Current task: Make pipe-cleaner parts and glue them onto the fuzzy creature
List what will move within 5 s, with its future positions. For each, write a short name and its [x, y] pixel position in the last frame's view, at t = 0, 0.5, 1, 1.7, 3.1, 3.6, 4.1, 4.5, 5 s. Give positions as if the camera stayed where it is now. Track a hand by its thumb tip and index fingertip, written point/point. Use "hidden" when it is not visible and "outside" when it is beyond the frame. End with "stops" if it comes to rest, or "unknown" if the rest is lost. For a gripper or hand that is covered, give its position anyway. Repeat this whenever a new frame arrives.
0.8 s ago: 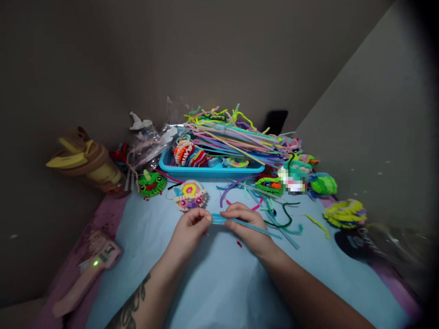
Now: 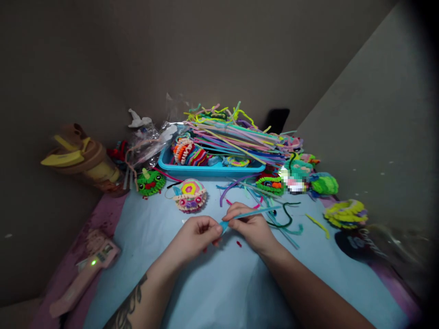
light blue pipe cleaner: [224, 225] [224, 225] [224, 230] [215, 220] [217, 216] stops
left hand: [226, 227]/[220, 237] [224, 227]/[219, 241] [228, 237]/[223, 242] [218, 220]/[213, 224] [215, 213]/[210, 214] [213, 214]/[212, 220] [215, 216]/[215, 220] [213, 217]/[211, 229] [214, 219]/[211, 230]
right hand: [226, 220]/[224, 219] [225, 221]/[223, 223] [221, 231]/[221, 230] [225, 222]/[224, 221] [223, 219]/[221, 216] [225, 215]/[224, 212] [223, 218]/[222, 215] [223, 219]/[221, 210] [223, 216]/[225, 219]

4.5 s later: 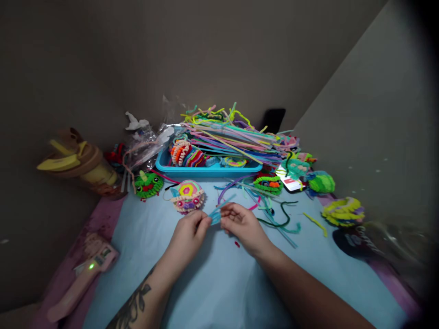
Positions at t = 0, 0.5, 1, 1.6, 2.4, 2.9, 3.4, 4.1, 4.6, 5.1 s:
light blue pipe cleaner: [215, 217] [217, 218] [217, 222] [218, 227] [219, 226] [218, 222] [221, 226] [221, 225] [220, 222] [220, 219]
left hand: [210, 219]/[208, 230] [212, 220]/[209, 231] [211, 222]/[210, 230] [212, 225]/[213, 231] [211, 224]/[211, 232] [213, 223]/[206, 233] [215, 227]/[209, 237] [220, 230]/[211, 239] [217, 226]/[210, 236] [216, 225]/[211, 233]
right hand: [220, 220]/[218, 211] [220, 217]/[223, 220] [220, 224]/[221, 227] [220, 230]/[226, 232] [225, 228]/[228, 230] [224, 220]/[228, 220] [225, 228]/[226, 218] [224, 220]/[228, 215] [222, 217]/[227, 211] [227, 215]/[231, 216]

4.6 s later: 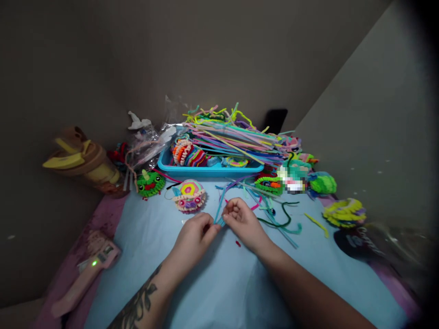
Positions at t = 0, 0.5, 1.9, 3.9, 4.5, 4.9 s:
left hand: [218, 225]/[211, 235] [217, 224]/[212, 232] [214, 222]/[211, 230] [219, 226]/[218, 224] [222, 227]/[221, 231] [222, 228]/[219, 233]
right hand: [223, 216]/[229, 211] [228, 214]/[232, 215] [228, 214]/[229, 213] [227, 209]/[229, 213] [221, 220]/[222, 222] [220, 220]/[223, 222]

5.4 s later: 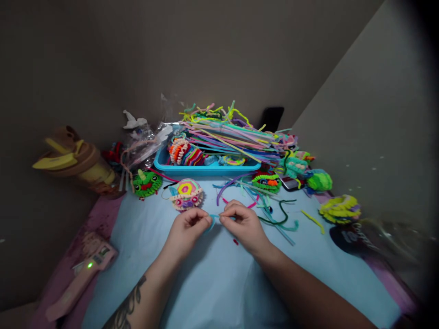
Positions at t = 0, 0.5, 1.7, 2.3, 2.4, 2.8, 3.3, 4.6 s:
right hand: [221, 218]/[223, 222] [212, 224]/[216, 229] [220, 216]/[221, 223] [212, 223]/[215, 229] [211, 223]/[214, 230] [211, 220]/[214, 228] [220, 220]/[218, 224] [221, 211]/[220, 218]

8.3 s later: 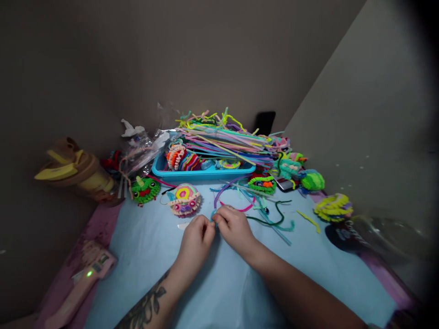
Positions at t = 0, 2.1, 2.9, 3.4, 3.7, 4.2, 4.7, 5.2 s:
light blue pipe cleaner: [213, 217] [189, 208] [56, 303] [72, 285] [162, 220] [173, 232] [168, 243] [162, 241]
pink hot glue gun: [88, 277] [88, 277] [93, 277] [151, 233] [198, 229] [212, 234] [200, 232] [197, 231]
left hand: [212, 223]/[208, 234] [184, 213]/[183, 225] [47, 321]/[60, 310] [69, 301]/[84, 293] [158, 225]/[158, 236] [166, 233]/[164, 244] [161, 247]/[157, 259] [156, 248]/[157, 255]

